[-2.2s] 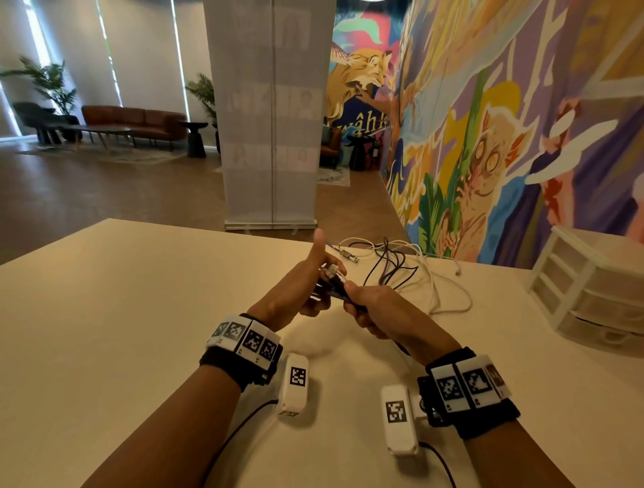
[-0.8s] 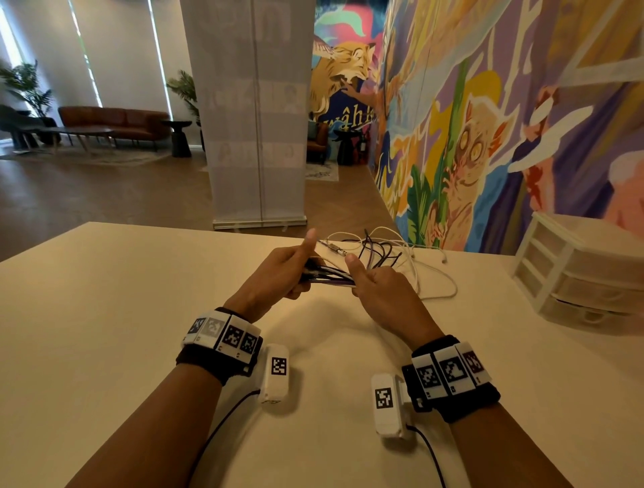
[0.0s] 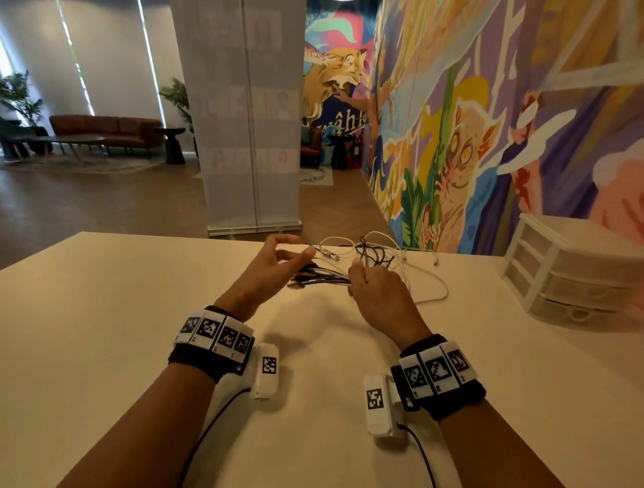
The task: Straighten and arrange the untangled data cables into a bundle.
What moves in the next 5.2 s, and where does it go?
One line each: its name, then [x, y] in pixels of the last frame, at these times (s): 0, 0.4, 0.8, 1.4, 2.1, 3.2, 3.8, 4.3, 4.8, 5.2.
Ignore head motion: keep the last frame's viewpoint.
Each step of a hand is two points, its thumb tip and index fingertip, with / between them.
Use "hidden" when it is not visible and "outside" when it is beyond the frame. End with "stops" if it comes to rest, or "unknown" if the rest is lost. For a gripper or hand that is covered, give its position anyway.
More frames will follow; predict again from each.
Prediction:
bundle of black and white data cables: [347, 270] [366, 261] [352, 264] [348, 269] [339, 279] [335, 279] [355, 253] [352, 278] [356, 269] [330, 260]
left hand: [307, 248]/[303, 246] [340, 247]/[333, 294] [319, 234]/[307, 265] [351, 240]/[348, 285] [302, 259]/[289, 287] [320, 241]/[315, 255] [337, 217]/[314, 254] [355, 243]/[346, 251] [353, 245]/[333, 276] [297, 242]/[284, 266]
right hand: [355, 258]/[350, 290] [350, 257]/[340, 286] [367, 257]/[378, 296] [360, 253]/[352, 283] [356, 261]/[379, 299] [370, 261]/[389, 298] [394, 248]/[388, 287] [385, 254]/[383, 283] [376, 258]/[364, 277] [384, 309]/[394, 286]

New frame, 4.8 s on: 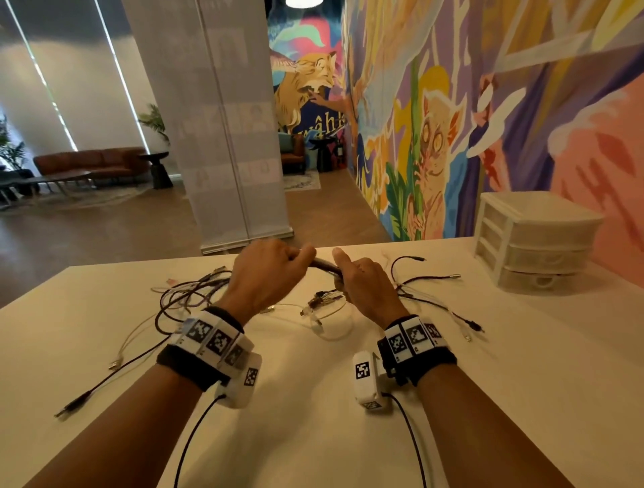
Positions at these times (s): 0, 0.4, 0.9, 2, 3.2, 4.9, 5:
bundle of black and white data cables: [322, 267] [299, 262] [208, 290] [288, 211] [322, 289] [211, 311] [214, 311]
left hand: [313, 244]/[299, 276] [264, 249]/[256, 273] [334, 233]/[317, 272] [246, 179]/[240, 210] [340, 339]/[317, 328] unknown
right hand: [340, 254]/[333, 273] [357, 300]/[363, 278] [345, 251]/[342, 269] [368, 224]/[350, 245] [373, 236]/[377, 241] [387, 273]/[387, 277] [388, 262]/[395, 276]

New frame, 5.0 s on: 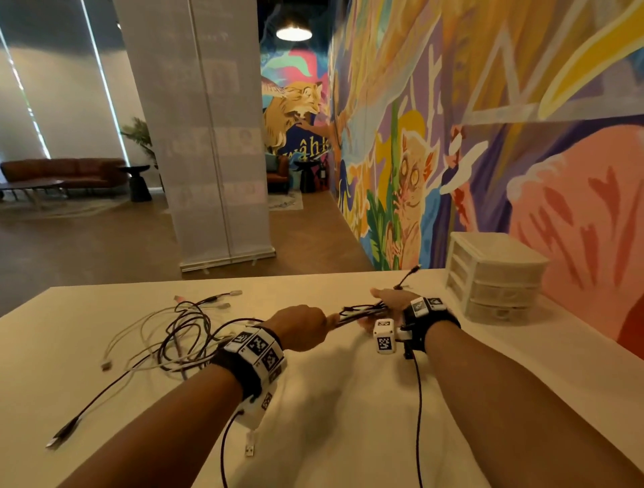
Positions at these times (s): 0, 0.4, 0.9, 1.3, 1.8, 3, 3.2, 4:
bundle of black and white data cables: [206, 337] [206, 338] [199, 338] [199, 338] [202, 337] [199, 339] [203, 340] [316, 286]
left hand: [336, 316]/[314, 337] [337, 316]/[316, 335] [332, 309]/[314, 331] [331, 304]/[313, 326] [333, 304]/[315, 324] [331, 304]/[314, 327] [332, 300]/[315, 324] [297, 271]/[298, 299]
right hand: [369, 292]/[375, 304] [390, 259]/[383, 277] [371, 325]/[357, 312] [366, 302]/[373, 295] [366, 302]/[389, 299] [343, 311]/[348, 311] [344, 334]/[344, 290] [363, 278]/[366, 285]

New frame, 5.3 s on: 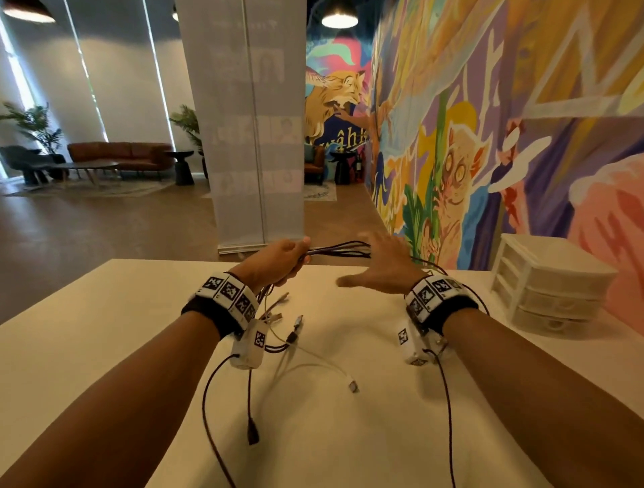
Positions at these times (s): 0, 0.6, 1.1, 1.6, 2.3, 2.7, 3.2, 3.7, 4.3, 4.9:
bundle of black and white data cables: [334, 250] [324, 240] [341, 240] [319, 254] [414, 290] [405, 285] [388, 287] [389, 295] [390, 294] [397, 293]
left hand: [309, 237]/[307, 266] [293, 245]/[289, 277] [274, 247]/[279, 279] [267, 261]/[279, 281] [336, 289]/[336, 315] [320, 277]/[328, 294] [280, 283]/[303, 299] [289, 285]/[325, 300] [287, 281]/[333, 289] [306, 279]/[326, 284]
right hand: [339, 282]/[359, 243] [359, 204]/[374, 231] [400, 205]/[411, 227] [337, 235]/[342, 250] [355, 266]/[354, 280] [322, 256]/[306, 267] [342, 261]/[305, 264] [330, 257]/[329, 291] [333, 261]/[319, 288] [346, 264]/[321, 256]

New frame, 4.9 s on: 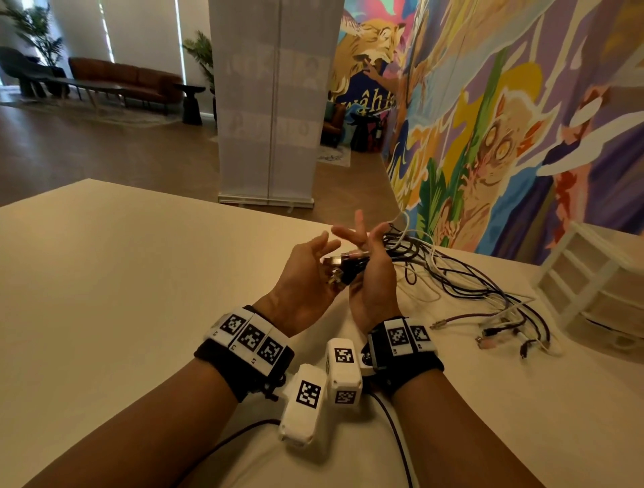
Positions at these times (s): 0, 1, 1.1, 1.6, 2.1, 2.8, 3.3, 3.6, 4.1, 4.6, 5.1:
bundle of black and white data cables: [443, 272] [447, 273] [447, 272] [446, 273] [448, 275] [461, 268] [461, 286] [448, 282] [430, 281] stops
left hand: [323, 235]/[347, 246] [327, 236]/[347, 249] [327, 240]/[349, 252] [341, 241]/[362, 262] [326, 245]/[353, 262] [330, 166]/[370, 191] [352, 204]/[333, 253] [350, 203]/[337, 238] [321, 217]/[318, 248] [329, 218]/[326, 249] [326, 212]/[318, 248]
right hand: [379, 224]/[347, 209] [377, 216]/[338, 209] [383, 213]/[343, 208] [384, 216]/[337, 212] [393, 217]/[338, 217] [332, 245]/[355, 271] [371, 216]/[386, 256] [371, 213]/[360, 261] [374, 217]/[336, 250] [348, 246]/[322, 255] [350, 222]/[337, 256]

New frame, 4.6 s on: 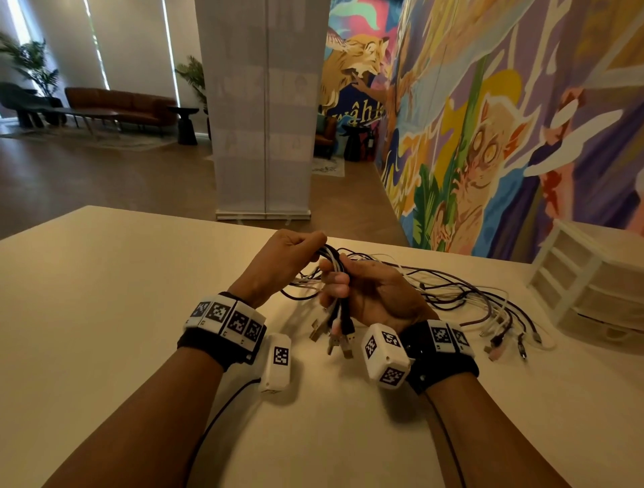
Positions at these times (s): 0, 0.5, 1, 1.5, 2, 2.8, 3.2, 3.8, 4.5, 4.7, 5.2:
bundle of black and white data cables: [413, 282] [416, 284] [414, 291] [415, 291] [422, 289] [433, 292] [438, 290] [431, 295] [442, 298] [449, 299] [451, 302]
left hand: [320, 231]/[320, 261] [318, 225]/[311, 260] [306, 210]/[303, 245] [319, 215]/[331, 252] [320, 230]/[341, 246] [366, 166]/[340, 223] [365, 184]/[367, 221] [368, 209]/[341, 218] [378, 224]/[360, 238] [389, 191]/[380, 239] [397, 181]/[377, 232]
right hand: [340, 256]/[315, 267] [340, 234]/[329, 267] [356, 222]/[320, 231] [378, 217]/[342, 206] [388, 212]/[355, 200] [375, 201]/[358, 230] [368, 208]/[343, 227] [317, 265]/[321, 281] [317, 251]/[328, 285] [317, 257]/[314, 277] [323, 248]/[321, 273]

